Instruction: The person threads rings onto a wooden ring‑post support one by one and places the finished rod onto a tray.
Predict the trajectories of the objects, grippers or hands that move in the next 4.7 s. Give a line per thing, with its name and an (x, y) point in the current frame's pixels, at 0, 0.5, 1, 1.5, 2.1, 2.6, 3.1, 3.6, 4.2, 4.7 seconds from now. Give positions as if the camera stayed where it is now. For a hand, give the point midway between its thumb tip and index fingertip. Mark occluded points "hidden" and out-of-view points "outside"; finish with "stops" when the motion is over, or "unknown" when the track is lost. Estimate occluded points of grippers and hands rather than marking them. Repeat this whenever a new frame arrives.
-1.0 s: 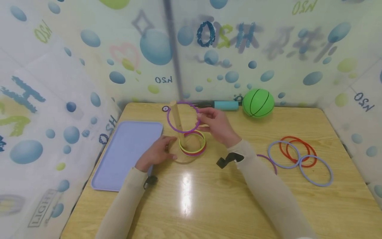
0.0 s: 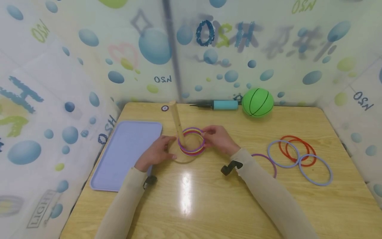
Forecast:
purple plastic ring: (261, 169) (261, 169) (261, 169) (261, 169) (261, 169) (256, 168) (250, 158) (238, 144) (216, 114) (190, 101)
right hand: (198, 134) (201, 135) (215, 137) (236, 147) (251, 151) (252, 154) (251, 146) (242, 135) (226, 109) (202, 97)

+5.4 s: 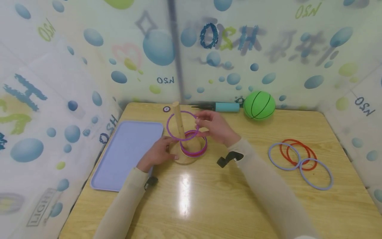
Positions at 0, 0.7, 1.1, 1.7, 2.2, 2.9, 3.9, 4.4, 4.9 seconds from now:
purple plastic ring: (183, 126) (194, 139) stops
light blue plastic ring: (284, 156) (284, 156) (284, 156) (284, 156) (284, 156) (284, 156) (285, 156) (283, 154) (274, 143)
right hand: (192, 119) (199, 132) (200, 133) (205, 135) (223, 139) (261, 143) (288, 147) (288, 144) (283, 137)

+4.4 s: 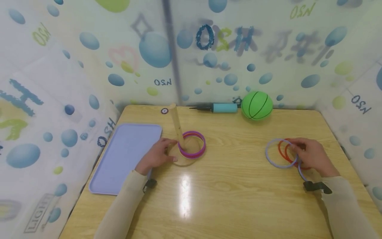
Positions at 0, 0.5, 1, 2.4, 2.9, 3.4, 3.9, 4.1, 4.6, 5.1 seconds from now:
light blue plastic ring: (281, 153) (272, 143) (261, 134) (185, 107) (178, 119) (184, 129) (188, 138) (191, 141) stops
right hand: (286, 144) (280, 137) (270, 128) (197, 102) (188, 112) (192, 123) (196, 131) (197, 133) (199, 135) (208, 139)

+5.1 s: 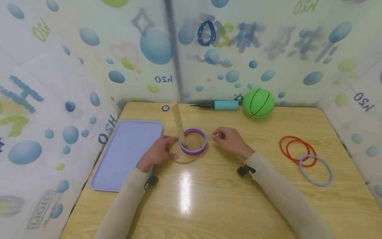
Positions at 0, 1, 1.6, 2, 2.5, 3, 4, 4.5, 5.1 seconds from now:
light blue plastic ring: (316, 171) (316, 171) (316, 171) (316, 170) (312, 170) (300, 160) (281, 140) (269, 123) (239, 101)
right hand: (209, 136) (260, 144) (296, 147) (307, 152) (306, 156) (306, 151) (290, 133) (279, 117) (252, 98)

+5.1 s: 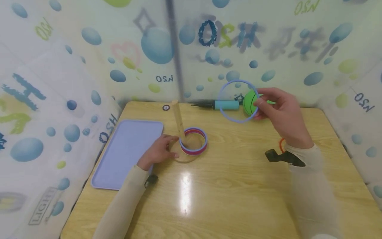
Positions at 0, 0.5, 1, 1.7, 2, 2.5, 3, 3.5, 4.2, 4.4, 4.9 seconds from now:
light blue plastic ring: (239, 101) (198, 98) (179, 107) (187, 124) (190, 131) (193, 137) (194, 139) stops
right hand: (252, 97) (211, 93) (190, 102) (195, 119) (198, 125) (200, 131) (202, 132) (215, 132) (247, 135) (258, 134) (284, 133)

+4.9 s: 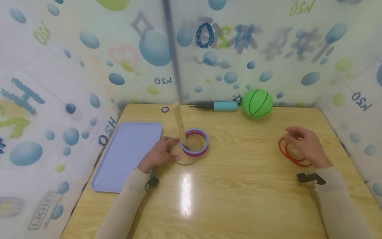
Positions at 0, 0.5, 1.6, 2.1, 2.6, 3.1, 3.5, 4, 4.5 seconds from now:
red plastic ring: (300, 153) (300, 153) (298, 153) (291, 151) (281, 144) (266, 133) (254, 116) (228, 98) (192, 97)
right hand: (283, 133) (296, 138) (301, 144) (299, 143) (291, 139) (277, 128) (265, 112) (240, 94) (206, 92)

